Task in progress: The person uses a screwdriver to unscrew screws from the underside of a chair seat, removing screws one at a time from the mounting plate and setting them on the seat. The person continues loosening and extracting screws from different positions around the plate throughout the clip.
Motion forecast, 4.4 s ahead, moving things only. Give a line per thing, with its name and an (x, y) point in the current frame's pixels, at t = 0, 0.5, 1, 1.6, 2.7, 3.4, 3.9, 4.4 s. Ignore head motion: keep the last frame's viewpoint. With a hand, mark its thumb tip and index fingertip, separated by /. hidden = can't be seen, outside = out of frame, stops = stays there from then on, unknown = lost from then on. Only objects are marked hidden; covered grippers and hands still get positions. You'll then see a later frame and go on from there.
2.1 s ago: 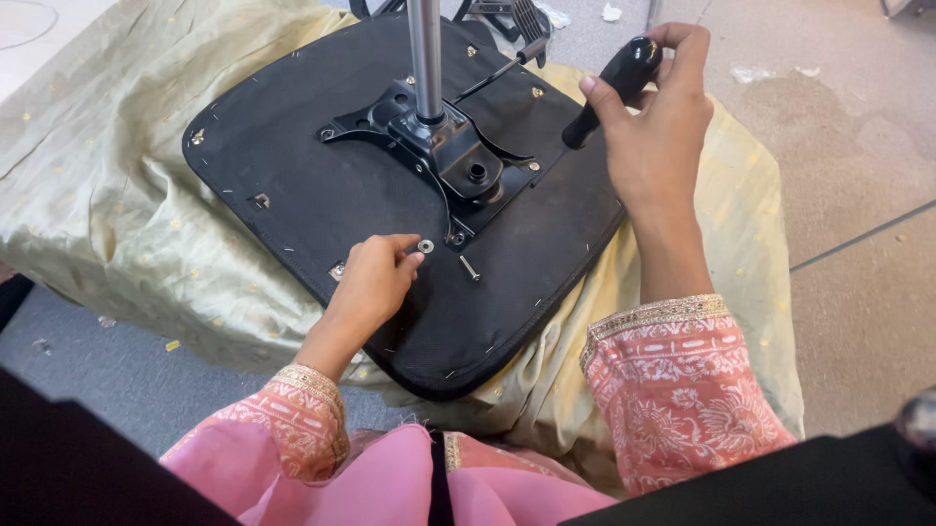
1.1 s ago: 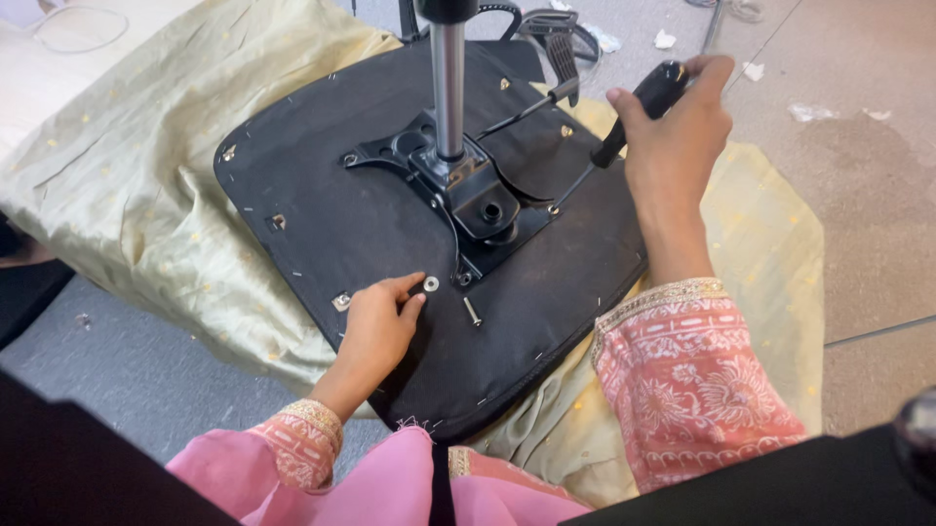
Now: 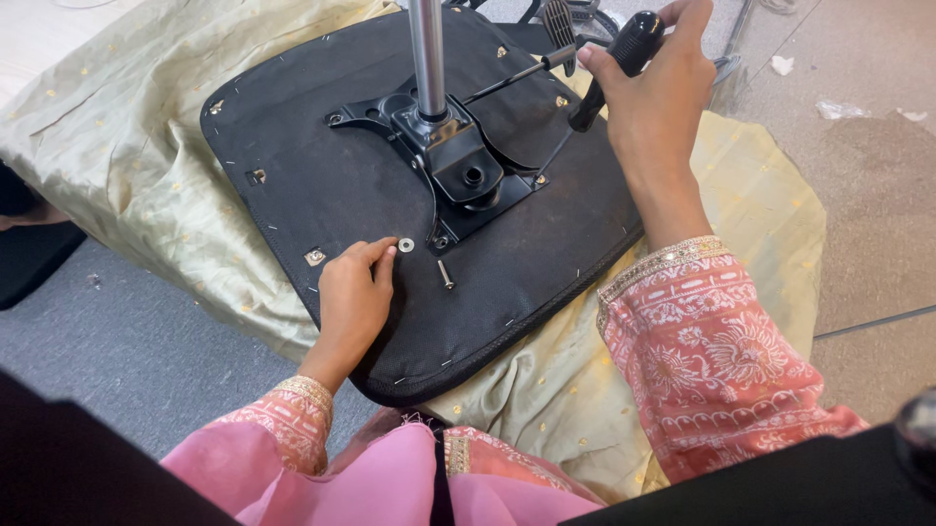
black-handled screwdriver: (601, 89) (602, 88) (573, 85) (575, 78) (573, 89) (575, 102) (572, 101) (563, 102)
left hand: (392, 248)/(393, 239) (392, 248)/(393, 240) (390, 248)/(391, 239) (390, 249)/(392, 238) (501, 155)/(491, 120) (585, 133)/(571, 116) (569, 131)/(571, 108) (567, 129)/(562, 112)
right hand: (591, 54)/(664, 22) (592, 52)/(667, 17) (545, 60)/(603, 20) (564, 66)/(572, 39) (592, 51)/(575, 7) (566, 59)/(628, 51) (593, 54)/(591, 13) (561, 67)/(588, 31)

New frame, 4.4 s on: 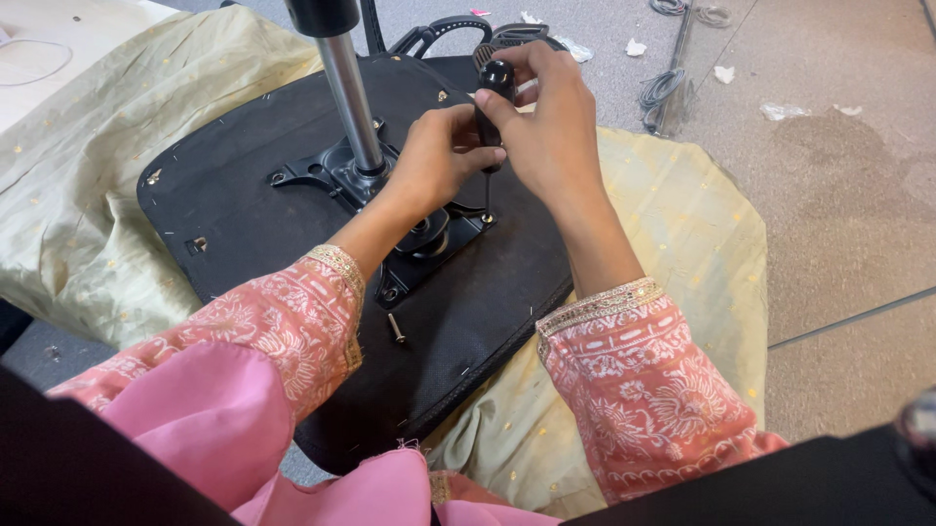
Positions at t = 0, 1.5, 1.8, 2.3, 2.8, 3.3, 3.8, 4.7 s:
right hand: (482, 97)/(502, 61) (479, 97)/(489, 58) (470, 103)/(520, 61) (503, 88)/(511, 46) (466, 92)/(511, 71) (461, 96)/(511, 69) (479, 93)/(489, 50) (465, 105)/(516, 73)

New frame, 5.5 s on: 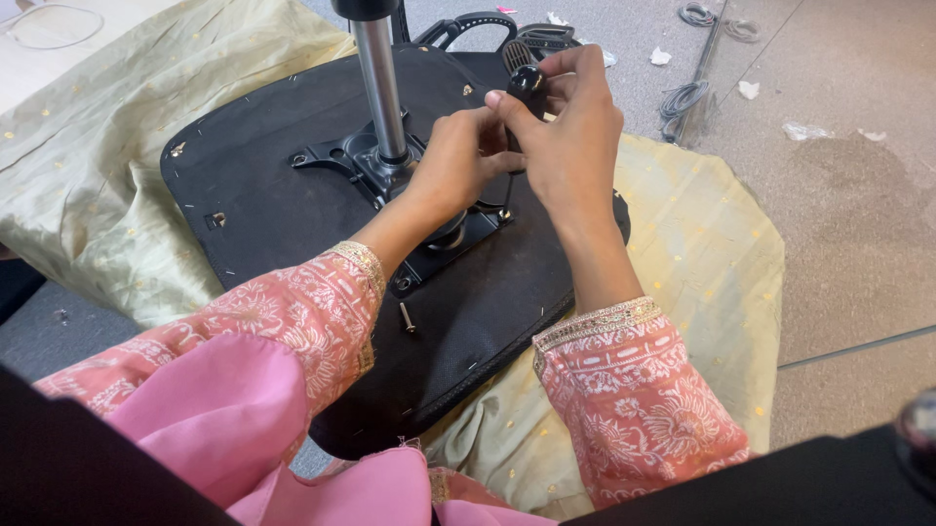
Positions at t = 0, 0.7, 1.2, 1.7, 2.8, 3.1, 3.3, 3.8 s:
left hand: (522, 163)/(501, 148) (520, 158)/(511, 138) (519, 147)/(512, 123) (523, 151)/(519, 128) (522, 154)/(515, 133) stops
right hand: (497, 97)/(547, 72) (488, 103)/(527, 66) (510, 86)/(530, 47) (518, 92)/(546, 57) (493, 94)/(544, 65) (517, 95)/(523, 42) (502, 97)/(531, 44) (503, 99)/(521, 60)

